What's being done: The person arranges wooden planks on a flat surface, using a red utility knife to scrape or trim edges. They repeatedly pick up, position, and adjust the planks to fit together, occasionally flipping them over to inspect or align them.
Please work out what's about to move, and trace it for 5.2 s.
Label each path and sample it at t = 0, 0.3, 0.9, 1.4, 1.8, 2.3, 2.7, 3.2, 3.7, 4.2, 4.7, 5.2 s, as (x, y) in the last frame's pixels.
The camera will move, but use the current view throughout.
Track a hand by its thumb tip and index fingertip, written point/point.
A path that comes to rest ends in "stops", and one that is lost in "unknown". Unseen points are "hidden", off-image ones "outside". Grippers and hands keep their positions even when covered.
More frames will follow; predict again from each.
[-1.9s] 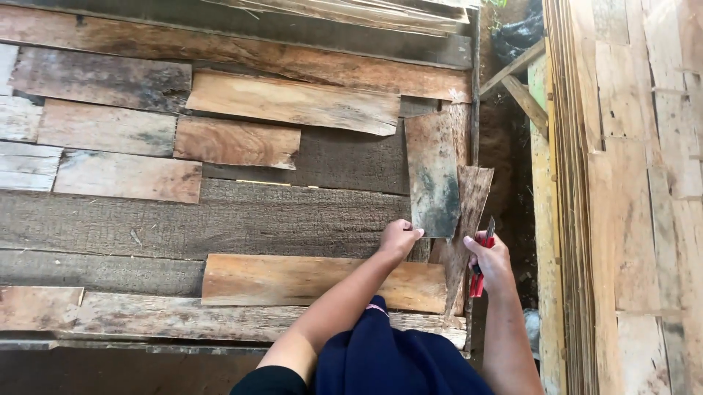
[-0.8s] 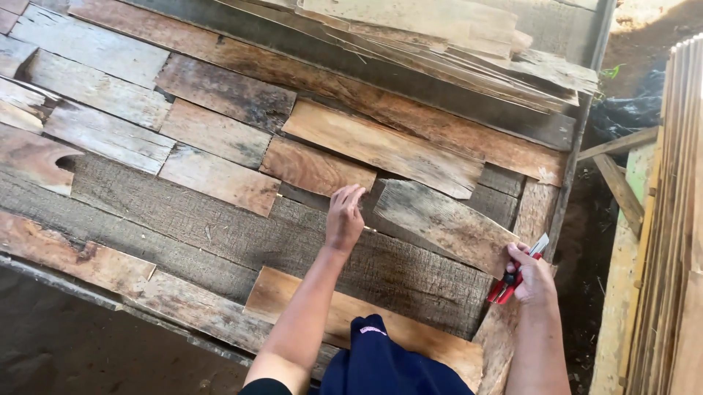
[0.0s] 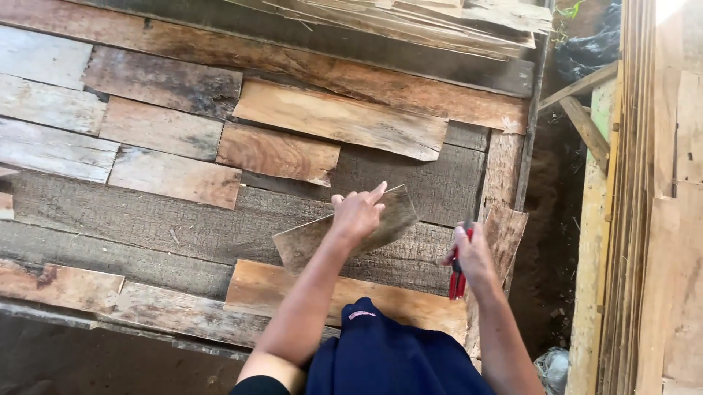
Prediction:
red utility knife: (459, 263) (426, 223) (421, 226) (418, 217) (419, 226) (418, 218) (420, 228) (439, 245) (470, 268) (478, 237) (469, 230) (467, 228)
short grey-stained plank: (345, 230) (346, 230) (346, 230) (346, 232) (345, 231) (344, 231) (345, 232) (350, 234) (379, 179) (415, 188) (405, 186) (403, 185)
left hand: (381, 206)/(386, 188) (409, 219)/(396, 190) (410, 220)/(397, 190) (409, 222)/(397, 192) (410, 221)/(398, 191) (409, 221)/(397, 191) (409, 222)/(396, 191) (405, 199)/(409, 183) (316, 171)/(304, 166) (326, 188)/(325, 168) (334, 180)/(338, 159) (352, 178)/(341, 158)
right hand: (459, 230)/(460, 229) (423, 231)/(426, 238) (420, 231)/(425, 237) (419, 225)/(423, 232) (419, 232)/(426, 236) (415, 226)/(421, 231) (421, 237)/(426, 241) (427, 218)/(428, 227) (458, 222)/(454, 222) (469, 209)/(480, 204) (460, 205)/(472, 199) (458, 204)/(469, 198)

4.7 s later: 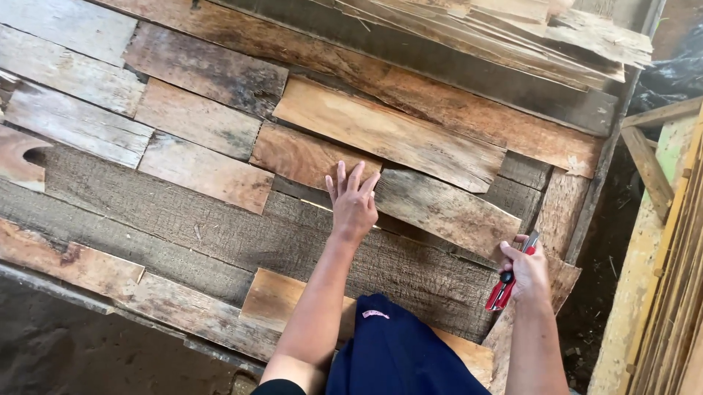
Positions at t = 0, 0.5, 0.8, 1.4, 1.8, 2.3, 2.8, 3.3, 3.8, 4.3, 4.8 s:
red utility knife: (511, 274) (509, 272) (511, 271) (513, 268) (513, 265) (512, 262) (554, 286) (544, 346) (501, 359) (521, 382) (473, 306)
long golden-orange plank: (366, 328) (366, 328) (366, 328) (366, 328) (366, 328) (366, 328) (366, 328) (366, 332) (367, 341) (375, 334) (340, 305)
left hand: (371, 197)/(379, 176) (391, 199)/(383, 176) (391, 200)/(382, 175) (403, 226)/(384, 176) (402, 226)/(384, 176) (435, 234)/(430, 202) (433, 246)/(432, 214) (433, 346)/(436, 327) (415, 360)/(423, 326) (421, 337)/(436, 315) (299, 286)/(267, 258)
right hand: (505, 246)/(519, 241) (503, 244)/(516, 239) (502, 240)/(513, 239) (501, 241)/(510, 238) (499, 242)/(510, 238) (495, 240)/(509, 230) (530, 283)/(544, 278) (519, 341)/(537, 344) (479, 366)/(498, 360) (497, 357)/(498, 351) (456, 306)/(471, 297)

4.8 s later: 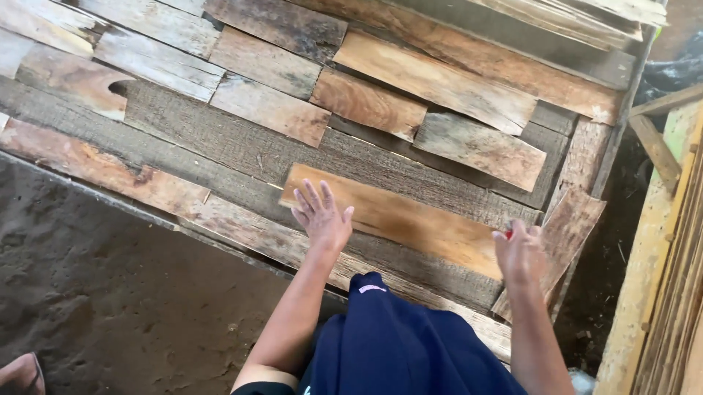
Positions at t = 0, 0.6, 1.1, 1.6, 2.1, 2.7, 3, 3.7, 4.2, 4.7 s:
red utility knife: (510, 235) (427, 231) (432, 229) (441, 229) (495, 242) (549, 284) (557, 287) (580, 301) (471, 243) (415, 229)
long golden-orange plank: (393, 222) (371, 215) (373, 216) (377, 205) (406, 185) (445, 207) (444, 209) (444, 213) (414, 223) (368, 210)
rough dark brown plank: (552, 252) (552, 252) (552, 252) (552, 252) (552, 252) (552, 252) (552, 252) (552, 230) (428, 225) (371, 223)
left hand: (352, 210)/(323, 185) (348, 213)/(322, 179) (339, 208)/(319, 170) (276, 167)/(273, 162) (356, 154)/(353, 158) (439, 222)/(437, 212) (435, 229)/(434, 216) (436, 226)/(438, 218) (421, 231)/(416, 221) (390, 229)/(380, 226)
right hand: (494, 235)/(507, 229) (409, 240)/(419, 213) (419, 244)/(428, 221) (428, 248)/(440, 219) (468, 246)/(480, 245) (529, 280)/(551, 288) (536, 283)/(553, 289) (559, 264)/(565, 260) (443, 242)/(447, 238) (399, 235)/(393, 217)

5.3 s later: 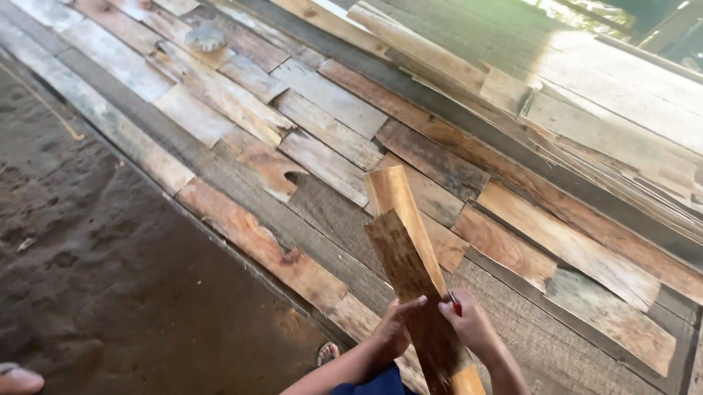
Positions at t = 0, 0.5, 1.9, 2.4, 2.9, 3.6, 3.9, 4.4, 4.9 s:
red utility knife: (456, 306) (439, 295) outside outside outside outside outside outside outside
long golden-orange plank: (423, 280) (395, 264) (499, 356) (492, 372) outside (678, 375) (693, 315) outside outside
rough dark brown plank: (415, 294) (385, 271) (493, 376) outside outside outside outside outside outside
left hand: (426, 300)/(430, 292) (400, 275)/(404, 276) outside/(504, 382) outside outside outside outside/(702, 372) outside outside
right hand: (441, 305)/(440, 303) (415, 300)/(432, 274) outside outside outside outside outside outside outside

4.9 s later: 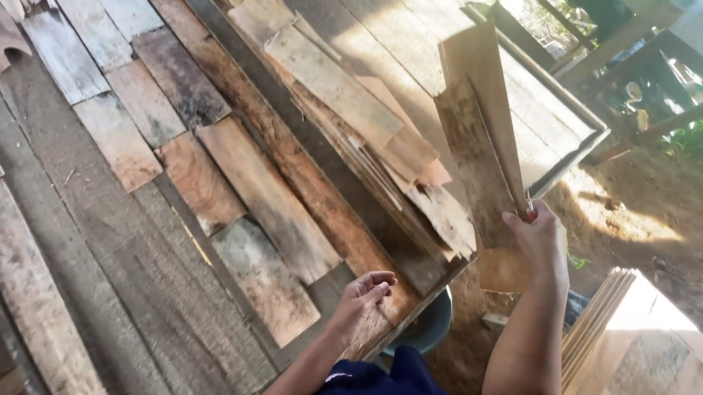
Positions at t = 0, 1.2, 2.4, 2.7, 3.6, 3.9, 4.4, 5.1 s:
red utility knife: (531, 211) (413, 123) (376, 123) (407, 131) (418, 114) (369, 112) (414, 115) (410, 167)
long golden-orange plank: (489, 159) (467, 144) stops
pale speckled plank: hidden (333, 120) (321, 137) (300, 166) (307, 184) (309, 190) (299, 185) (303, 192)
bunch of pale veneer offcuts: (335, 88) (335, 88) (317, 84) (290, 121) (298, 138) (299, 140) (283, 140) (292, 144)
long pale plank: hidden hidden hidden (337, 82) (459, 84) stops
long tan plank: hidden hidden hidden hidden (323, 57) (305, 47) (340, 63) (415, 81)
left hand: (387, 286)/(393, 277) (345, 132)/(332, 133) (331, 151)/(316, 148) (304, 176)/(288, 166) (324, 200)/(317, 192) (330, 206)/(320, 200) (319, 197)/(311, 193) (321, 207)/(315, 201)
right hand: (507, 216)/(520, 222) (399, 137)/(407, 139) (367, 134)/(369, 129) (390, 144)/(403, 127) (403, 124)/(416, 113) (354, 132)/(374, 102) (387, 110)/(399, 108) (392, 179)/(400, 152)

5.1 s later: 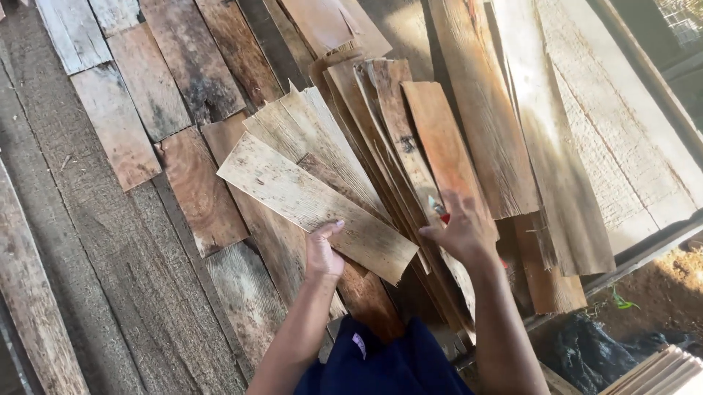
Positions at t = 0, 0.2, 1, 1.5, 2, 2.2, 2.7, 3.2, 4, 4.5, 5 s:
red utility knife: (448, 221) (465, 206) (461, 239) (489, 229) (542, 233) (423, 244) (480, 232) (454, 261) (411, 317) (447, 267) (480, 261)
pale speckled plank: (317, 207) (315, 210) (330, 216) (333, 220) (332, 223) (298, 211) (266, 220) (269, 219) (270, 235) (221, 276) (241, 274)
bunch of pale veneer offcuts: (313, 148) (309, 149) (323, 154) (329, 159) (327, 163) (284, 140) (323, 162) (337, 169) hidden hidden hidden
reddish-orange plank: (448, 154) (448, 144) (443, 159) (453, 143) (407, 114) (407, 114) (450, 151) (451, 161) stops
wide brown stained plank: hidden hidden hidden (420, 187) (480, 181) (357, 204) (315, 214) (320, 215) (309, 241) (290, 304) (305, 306)
bunch of cream veneer strips: hidden hidden hidden hidden (358, 202) (358, 202) (358, 202) (362, 195) (290, 357) (278, 352) (282, 381)
narrow beige plank: hidden hidden hidden hidden hidden hidden hidden hidden (365, 150) (371, 164) (388, 155)
left hand: (335, 230)/(330, 219) (334, 233)/(325, 221) (354, 243)/(342, 228) (358, 247)/(346, 230) (345, 243)/(368, 240) (340, 242)/(342, 233) (337, 258)/(327, 247) (347, 254)/(334, 243) (334, 263)/(351, 246) (311, 298)/(299, 287) (333, 308)/(325, 300)
right hand: (422, 232)/(440, 195) (456, 213)/(464, 198) (418, 229)/(435, 214) (461, 221)/(469, 212) (500, 233)/(509, 209) (390, 247)/(400, 240) (451, 227)/(458, 213) (417, 253)/(433, 224) (364, 310)/(369, 263) (400, 261)/(428, 222) (445, 249)/(458, 245)

